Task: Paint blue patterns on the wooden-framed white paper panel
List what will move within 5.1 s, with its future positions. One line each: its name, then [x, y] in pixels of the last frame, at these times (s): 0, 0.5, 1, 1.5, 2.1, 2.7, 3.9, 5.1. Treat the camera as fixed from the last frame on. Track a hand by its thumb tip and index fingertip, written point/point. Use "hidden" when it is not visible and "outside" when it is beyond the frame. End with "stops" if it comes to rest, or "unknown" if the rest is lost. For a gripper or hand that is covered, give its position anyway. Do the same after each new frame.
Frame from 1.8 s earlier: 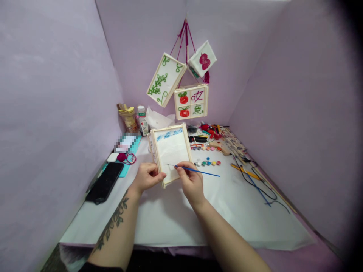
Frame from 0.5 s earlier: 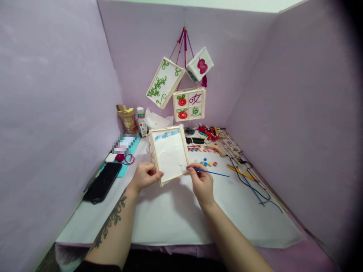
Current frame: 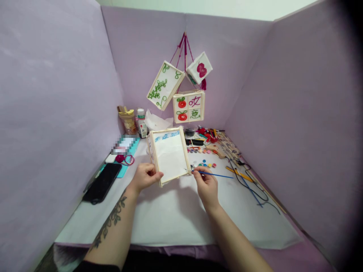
thin blue paintbrush: [210, 175] [209, 157] [207, 162] [198, 165] [195, 169] [194, 165] [236, 177] [225, 182]
left hand: [162, 173]/[151, 179] [161, 170]/[151, 176] [159, 167]/[150, 172] [160, 170]/[149, 176] [160, 171]/[150, 178] [163, 183]/[153, 181] [161, 173]/[152, 175] [158, 168]/[151, 172]
right hand: [195, 171]/[194, 172] [199, 154]/[199, 151] [200, 157]/[197, 154] [188, 165]/[188, 166] [190, 167]/[186, 167] [193, 161]/[188, 157] [224, 173]/[226, 175] [218, 181]/[218, 184]

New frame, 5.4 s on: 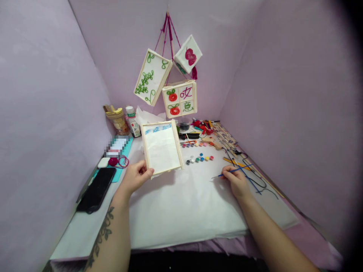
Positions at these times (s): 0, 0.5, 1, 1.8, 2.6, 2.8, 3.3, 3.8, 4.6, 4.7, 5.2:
thin blue paintbrush: [230, 172] [182, 170] [175, 168] [183, 168] [197, 168] [199, 169] [208, 158] [175, 165] [173, 164] [173, 164] [177, 165]
right hand: [223, 171]/[225, 173] [173, 168]/[172, 166] [167, 167]/[164, 165] [176, 165]/[173, 164] [189, 165]/[186, 166] [192, 166]/[188, 167] [197, 155]/[191, 153] [161, 162]/[162, 163] [160, 161]/[161, 163] [160, 162]/[160, 164] [165, 162]/[164, 164]

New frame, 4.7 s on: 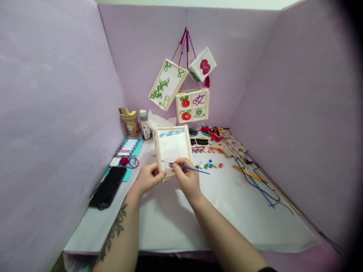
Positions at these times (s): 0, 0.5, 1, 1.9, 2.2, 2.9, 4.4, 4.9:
thin blue paintbrush: [185, 167] [190, 168] [222, 170] [237, 157] [229, 159] [227, 159] [227, 160] [217, 162]
right hand: [173, 164]/[173, 166] [178, 165]/[177, 167] [207, 164]/[206, 161] [227, 158]/[225, 159] [221, 160]/[218, 161] [219, 160]/[216, 160] [218, 159]/[216, 160] [211, 163]/[208, 164]

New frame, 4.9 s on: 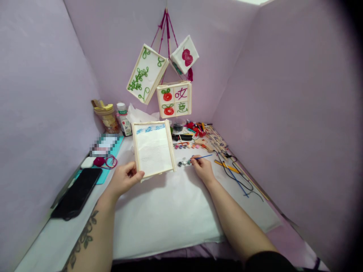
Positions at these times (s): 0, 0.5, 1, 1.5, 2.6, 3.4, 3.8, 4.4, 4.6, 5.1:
thin blue paintbrush: [199, 158] [202, 158] [200, 159] [209, 156] [168, 164] [167, 163] [170, 162] [179, 162] [183, 162] [190, 163]
right hand: [192, 160]/[190, 161] [193, 159]/[191, 160] [193, 160]/[190, 161] [198, 156]/[196, 157] [154, 161]/[154, 162] [152, 160]/[152, 162] [155, 161]/[154, 163] [165, 160]/[165, 162] [170, 160]/[169, 162] [177, 161]/[177, 164]

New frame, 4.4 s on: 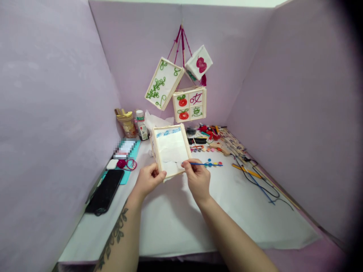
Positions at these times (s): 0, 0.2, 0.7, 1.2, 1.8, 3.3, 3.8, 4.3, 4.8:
thin blue paintbrush: [200, 164] [204, 164] [211, 165] [219, 169] [213, 170] [226, 159] [235, 159] [194, 164] [195, 164]
right hand: [186, 162]/[185, 164] [190, 161]/[189, 163] [198, 163]/[196, 166] [202, 165]/[200, 166] [200, 167]/[197, 167] [217, 158]/[215, 159] [223, 156]/[222, 158] [183, 163]/[181, 164] [183, 162]/[182, 163]

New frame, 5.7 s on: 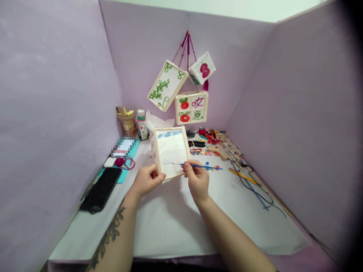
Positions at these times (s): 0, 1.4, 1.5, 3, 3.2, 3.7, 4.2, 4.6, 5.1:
thin blue paintbrush: [197, 166] [203, 166] [203, 166] [205, 166] [204, 167] [208, 168] [236, 159] [228, 162] [225, 162]
right hand: [186, 163]/[184, 165] [191, 163]/[188, 165] [191, 163]/[189, 165] [193, 165]/[194, 166] [193, 165]/[194, 166] [196, 167]/[195, 167] [228, 158]/[225, 157] [218, 160]/[217, 162] [215, 160]/[214, 161]

